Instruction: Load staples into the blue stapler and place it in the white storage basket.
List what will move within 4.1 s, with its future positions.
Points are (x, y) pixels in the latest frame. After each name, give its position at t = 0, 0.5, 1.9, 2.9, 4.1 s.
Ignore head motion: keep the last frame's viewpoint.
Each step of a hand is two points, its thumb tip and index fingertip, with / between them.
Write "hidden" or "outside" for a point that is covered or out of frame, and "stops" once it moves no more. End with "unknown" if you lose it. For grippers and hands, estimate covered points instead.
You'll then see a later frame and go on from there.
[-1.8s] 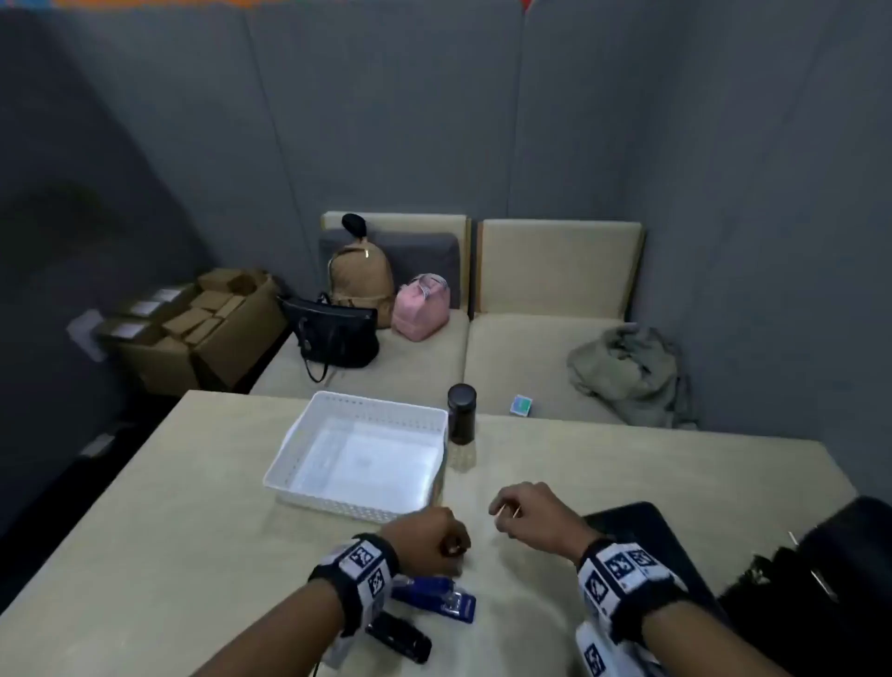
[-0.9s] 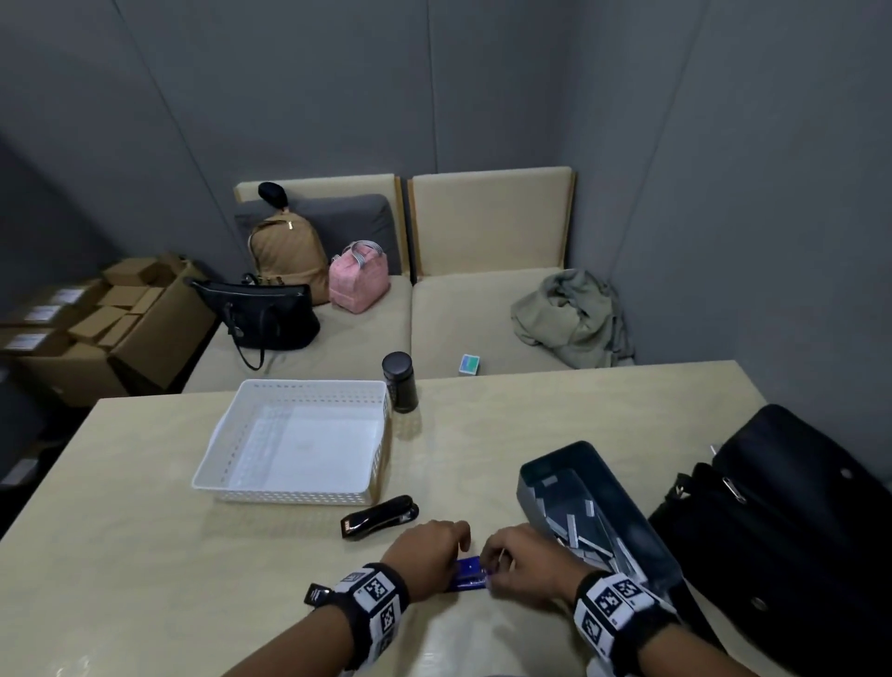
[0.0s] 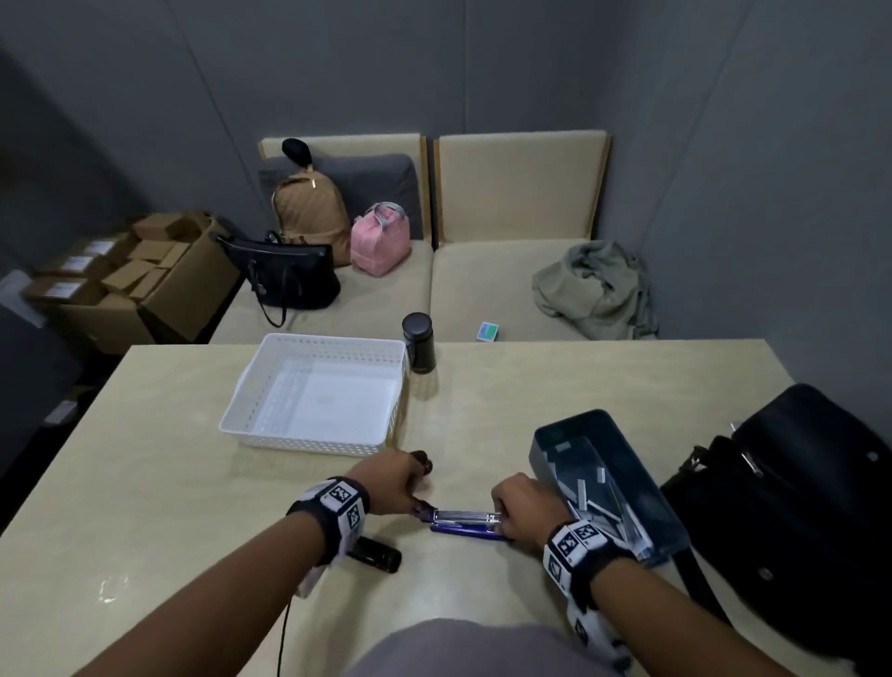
blue stapler: (461, 522) (481, 530) (479, 528) (478, 529) (464, 530)
strip of staples: hidden hidden hidden (486, 482) (474, 522)
left hand: (422, 509)/(407, 493) (463, 525)/(465, 513) (460, 522)/(473, 518) (450, 520)/(473, 519) (447, 519)/(471, 521)
right hand: (505, 519)/(506, 520) (507, 532)/(504, 520) (586, 506)/(589, 501) (486, 472)/(473, 481) (487, 525)/(483, 516)

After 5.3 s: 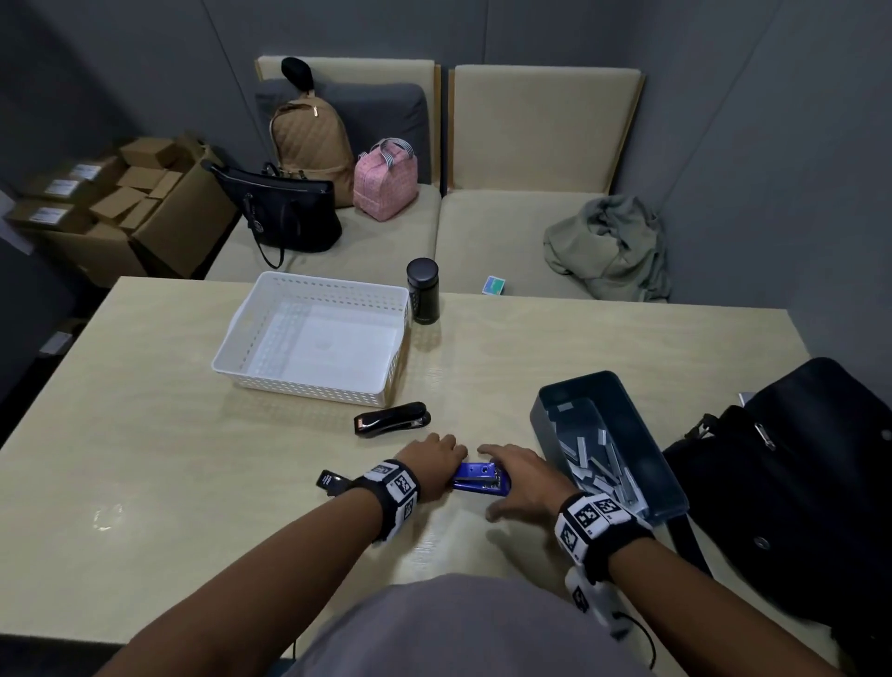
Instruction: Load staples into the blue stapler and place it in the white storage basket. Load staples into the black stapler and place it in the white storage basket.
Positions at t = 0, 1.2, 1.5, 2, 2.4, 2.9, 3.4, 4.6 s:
blue stapler: (475, 477) (358, 338) (382, 346) stops
black stapler with orange tip: (392, 420) (392, 420) (392, 420) (392, 420) (382, 422) (484, 479) (451, 482) (470, 495)
left hand: (447, 483)/(454, 455) (359, 326)/(362, 335) (373, 333)/(376, 331) (386, 316)/(385, 322) (414, 420)/(420, 401) (475, 488)/(484, 460) (416, 461)/(421, 445) (483, 493)/(462, 482)
right hand: (484, 519)/(478, 451) (403, 409)/(410, 377) (444, 409)/(447, 389) (439, 424)/(440, 405) (470, 458)/(463, 446) (504, 482)/(496, 482) (522, 482)/(497, 475) (504, 502)/(505, 488)

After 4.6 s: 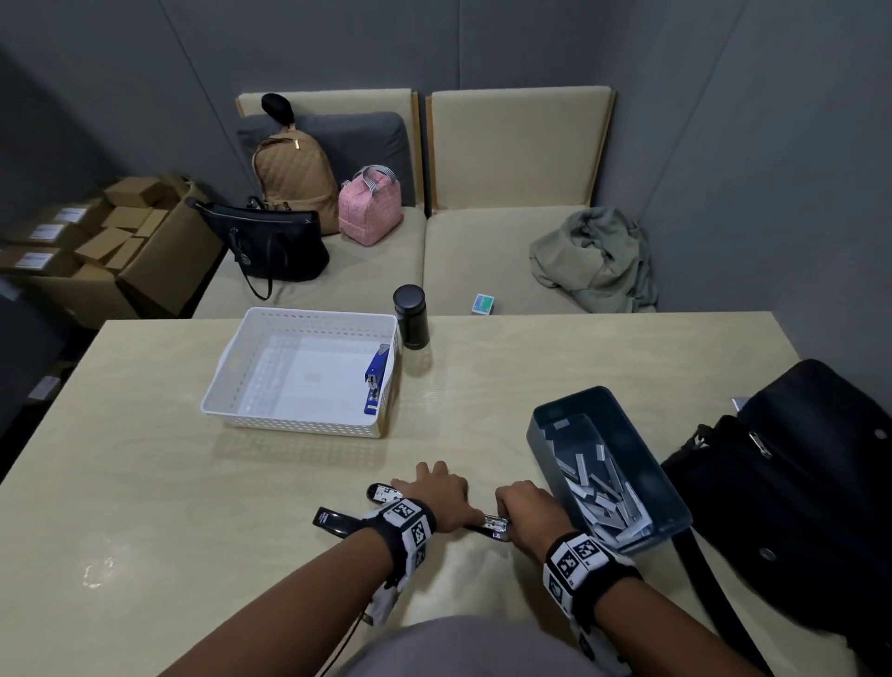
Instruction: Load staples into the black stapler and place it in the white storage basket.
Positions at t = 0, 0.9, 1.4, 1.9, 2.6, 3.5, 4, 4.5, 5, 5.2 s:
black stapler with orange tip: (471, 522) (450, 516) stops
strip of staples: hidden hidden (581, 458) (578, 404) (471, 491) (475, 506) (477, 515) (474, 517) (472, 523) (469, 523)
left hand: (483, 520)/(462, 510) (440, 514)/(442, 508) stops
right hand: (505, 528)/(506, 513) (563, 401)/(554, 396) (572, 466)/(587, 458) (579, 412)/(575, 411) (478, 486)/(469, 492) (473, 505)/(473, 500) (476, 515)/(478, 512) (475, 519)/(475, 509) (477, 540)/(474, 513) (476, 538)/(475, 517)

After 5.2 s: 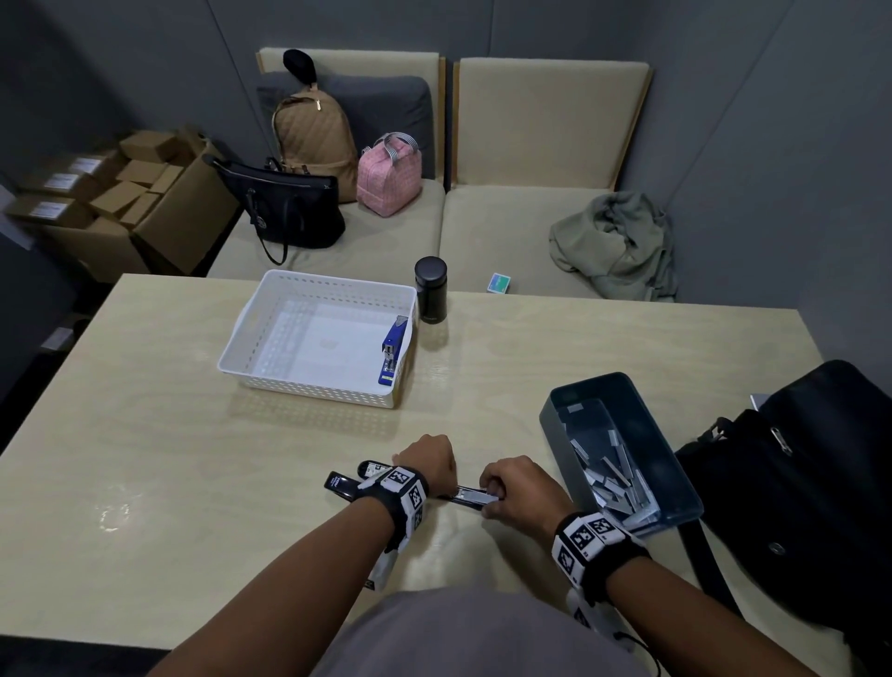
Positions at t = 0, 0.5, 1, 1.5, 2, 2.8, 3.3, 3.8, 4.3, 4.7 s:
black stapler with orange tip: (459, 494) (459, 495) (457, 496) (459, 497) (450, 488) (481, 487) (472, 463) (395, 364) (378, 345) (383, 332)
left hand: (450, 490)/(450, 480) (448, 491)/(451, 484) (446, 488)/(445, 481) (444, 496)/(445, 487) (404, 491)/(404, 475) (463, 502)/(465, 476) (448, 448)/(462, 432) (405, 348)/(403, 368) (384, 334)/(370, 351) (374, 336)/(381, 332)
right hand: (485, 512)/(484, 491) (508, 501)/(488, 493) (499, 510)/(485, 498) (495, 508)/(488, 502) (487, 494)/(487, 494) (504, 468)/(499, 479) (461, 436)/(460, 467) (423, 377)/(413, 391) (450, 441)/(450, 430) (444, 453)/(446, 439)

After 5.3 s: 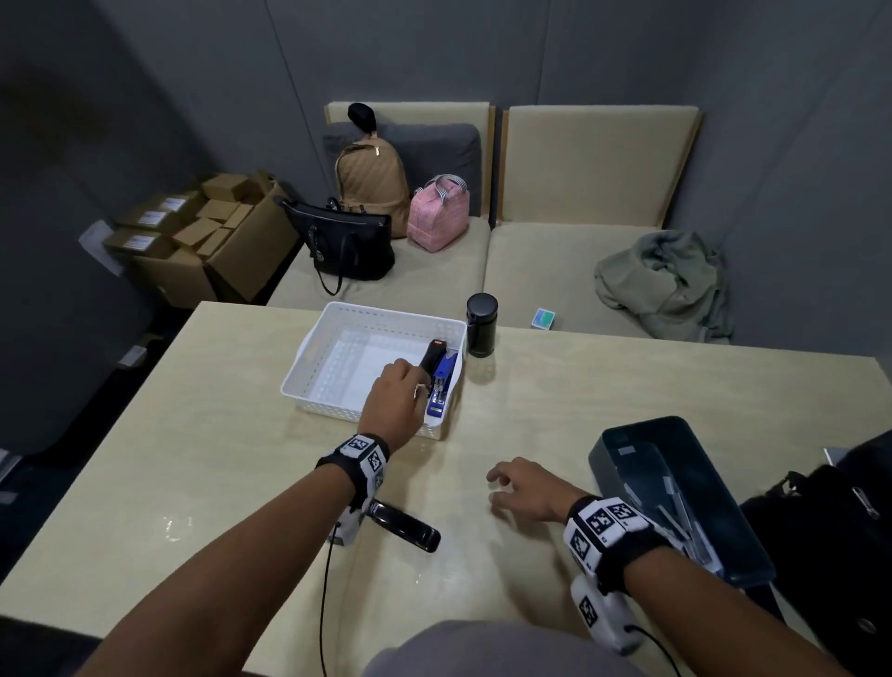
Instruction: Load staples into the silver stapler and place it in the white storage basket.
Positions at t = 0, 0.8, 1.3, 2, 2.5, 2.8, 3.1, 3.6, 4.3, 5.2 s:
black and silver stapler: (403, 525) (525, 518) (512, 526) (506, 533) (521, 536) (522, 541) (522, 545) (526, 545) (536, 548) (537, 548)
left hand: (422, 392)/(426, 386) (521, 532)/(513, 511) (491, 514)/(481, 497) (471, 537)/(480, 510) (493, 537)/(500, 523) (492, 534)/(499, 526) (492, 532)/(499, 529) (498, 539)/(501, 530) (509, 543)/(513, 532) (508, 544)/(514, 531)
right hand: (490, 494)/(489, 476) (530, 547)/(527, 533) (552, 547)/(535, 521) (556, 538)/(542, 524) (642, 439)/(629, 434) (658, 510)/(648, 509) (644, 504)/(655, 505) (682, 510)/(659, 498) (659, 568)/(673, 543) (664, 511)/(658, 502)

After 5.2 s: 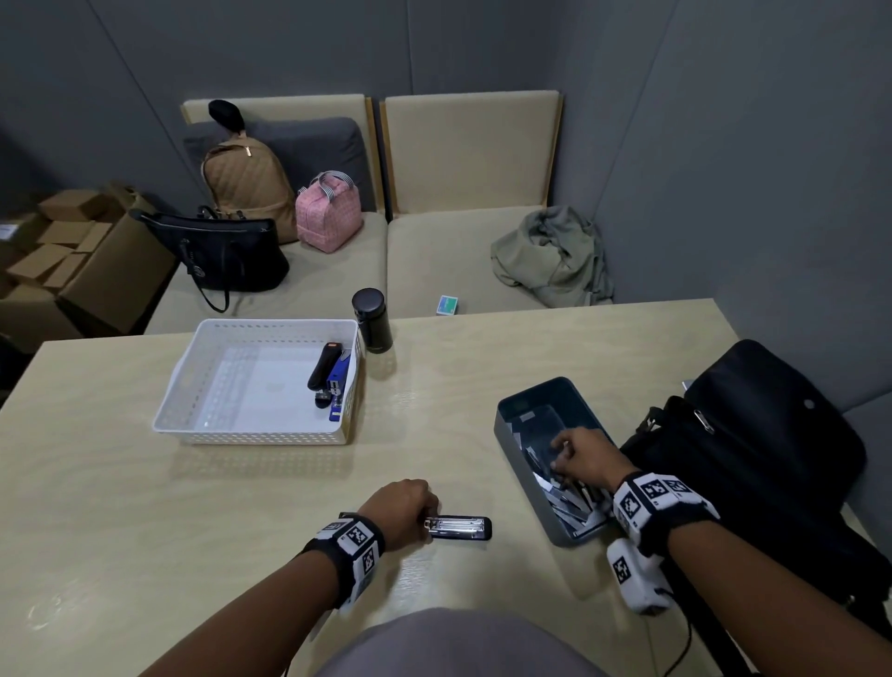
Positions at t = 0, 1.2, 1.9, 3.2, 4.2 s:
black and silver stapler: (456, 528) (456, 528) (452, 531) (420, 530) (452, 520)
strip of staples: (564, 448) (483, 403) (450, 506) hidden hidden
left hand: (424, 531)/(429, 517) (424, 534)/(429, 521) (423, 537)/(425, 523) (363, 551)/(358, 521) (428, 524)/(441, 501)
right hand: (558, 465)/(552, 458) (493, 414)/(478, 390) (454, 510)/(463, 504) (474, 529)/(476, 531) (440, 540)/(440, 513)

